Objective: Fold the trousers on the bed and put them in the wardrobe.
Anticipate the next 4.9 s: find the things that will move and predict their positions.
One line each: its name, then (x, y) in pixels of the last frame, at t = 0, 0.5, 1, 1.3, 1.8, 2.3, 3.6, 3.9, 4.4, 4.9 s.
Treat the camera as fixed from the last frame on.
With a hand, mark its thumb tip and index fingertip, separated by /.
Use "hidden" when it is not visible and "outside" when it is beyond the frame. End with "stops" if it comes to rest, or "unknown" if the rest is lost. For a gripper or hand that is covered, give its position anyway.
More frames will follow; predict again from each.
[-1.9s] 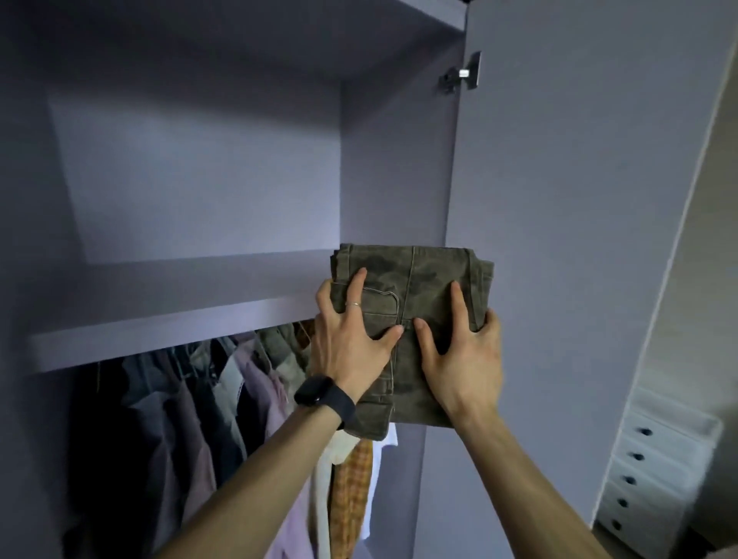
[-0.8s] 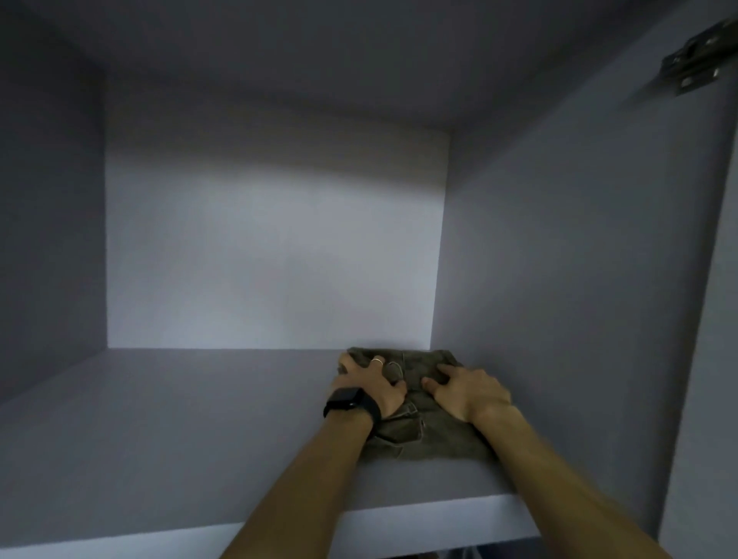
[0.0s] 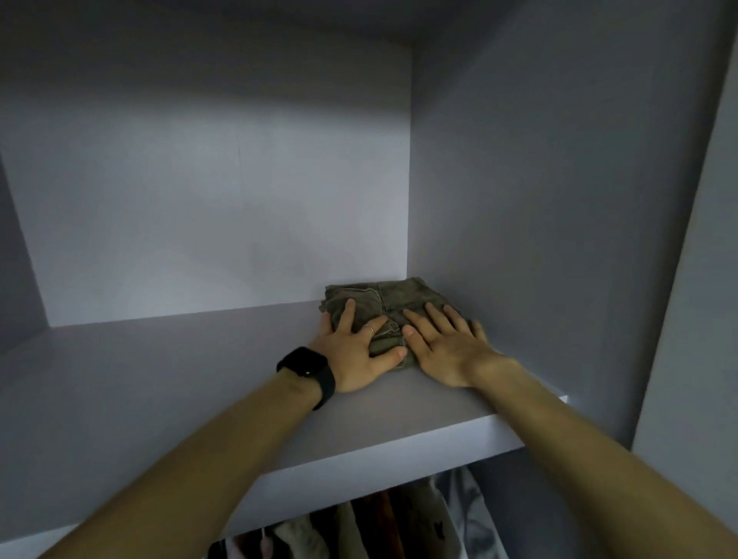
folded olive green trousers: (392, 319) (384, 292) (381, 289) (372, 283) hidden hidden hidden hidden hidden hidden
left hand: (405, 352)/(383, 316) (394, 321)/(376, 293) (391, 315)/(374, 291) (411, 334)/(410, 299) unknown
right hand: (407, 331)/(407, 308) (394, 307)/(396, 290) (394, 304)/(396, 285) (432, 337)/(438, 297) unknown

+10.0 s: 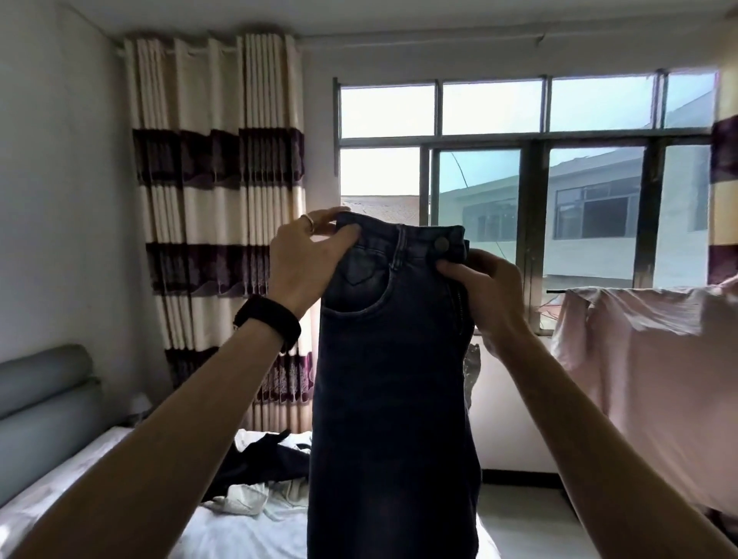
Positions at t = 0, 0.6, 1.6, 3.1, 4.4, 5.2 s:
blue jeans: (394, 432) (399, 490) outside outside outside outside
left hand: (355, 226)/(349, 212) (366, 392)/(363, 378) (378, 532)/(371, 521) outside outside outside
right hand: (437, 266)/(435, 256) (415, 408)/(422, 386) (413, 539)/(418, 526) outside outside outside

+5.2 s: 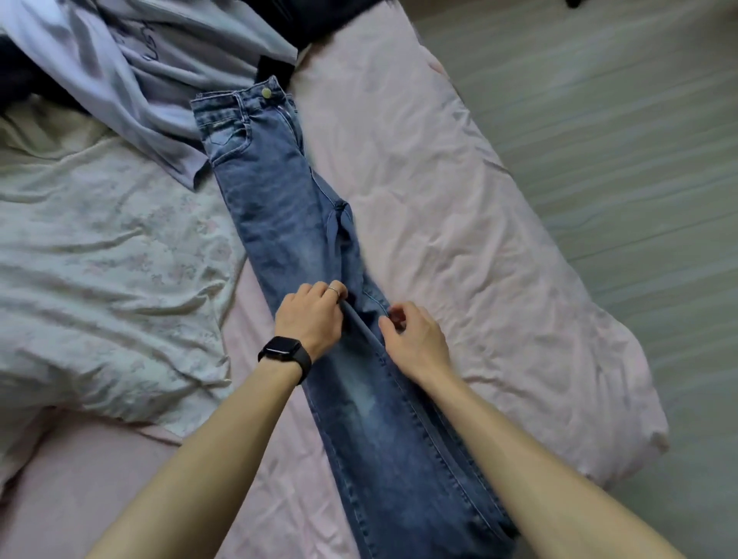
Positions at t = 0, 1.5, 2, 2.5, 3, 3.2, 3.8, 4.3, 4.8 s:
blue jeans: (346, 334) (333, 268) (335, 279) (340, 313) (344, 327) (344, 337) (356, 366) (375, 398) (379, 451)
left hand: (334, 303)/(340, 292) (366, 230)/(339, 199) (349, 286)/(333, 259) (349, 380)/(315, 354) (374, 434)/(340, 407) (374, 452)/(335, 430) outside/(398, 547) outside outside
right hand: (382, 320)/(386, 319) (359, 201)/(361, 197) (358, 262)/(382, 260) (382, 309)/(403, 302) (399, 353)/(422, 357) (413, 412)/(429, 404) (496, 523)/(501, 517) (512, 535)/(520, 528) outside

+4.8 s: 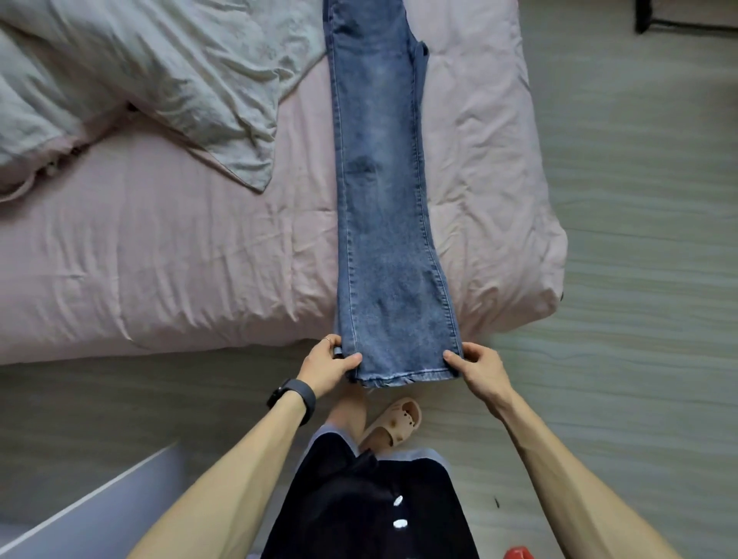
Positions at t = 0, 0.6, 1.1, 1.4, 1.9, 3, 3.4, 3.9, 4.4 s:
blue jeans: (383, 156) (383, 154) (382, 151) (376, 164) (370, 156) (375, 108) (375, 102) (374, 105) (373, 48)
left hand: (363, 356)/(352, 351) (353, 337)/(343, 345) (337, 342)/(326, 341) (327, 369)/(325, 367) (318, 319)/(324, 291) (338, 115)/(328, 109) (322, 106)/(322, 103) (327, 104)/(322, 105) outside
right hand: (443, 356)/(442, 351) (446, 343)/(446, 345) (443, 346)/(449, 354) (441, 372)/(455, 371) (457, 324)/(451, 292) (408, 113)/(416, 110) (420, 97)/(422, 101) (411, 100)/(417, 105) outside

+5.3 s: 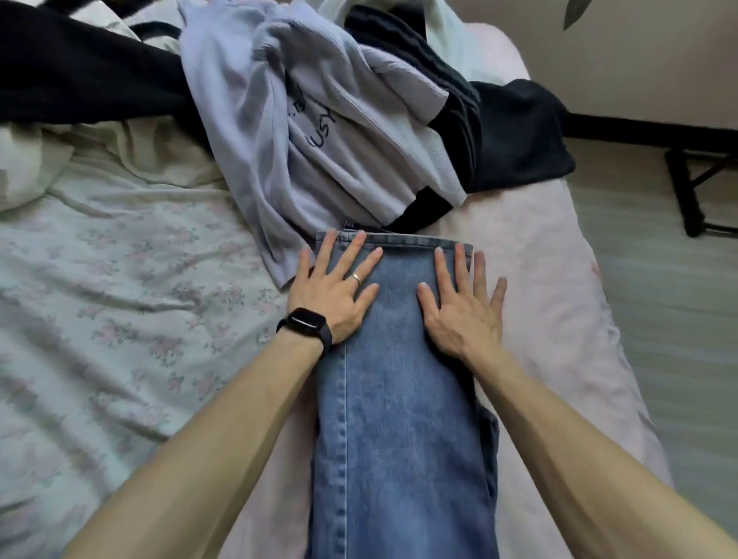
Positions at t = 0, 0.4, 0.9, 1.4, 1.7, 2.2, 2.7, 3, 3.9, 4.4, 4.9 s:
blue jeans: (399, 392) (397, 407) (397, 414) (400, 416) (398, 504) outside outside outside outside outside outside
left hand: (372, 285)/(373, 247) (388, 472)/(383, 414) outside/(388, 537) outside/(379, 550) outside unknown
right hand: (423, 288)/(441, 253) (403, 477)/(410, 422) outside/(452, 532) outside outside unknown

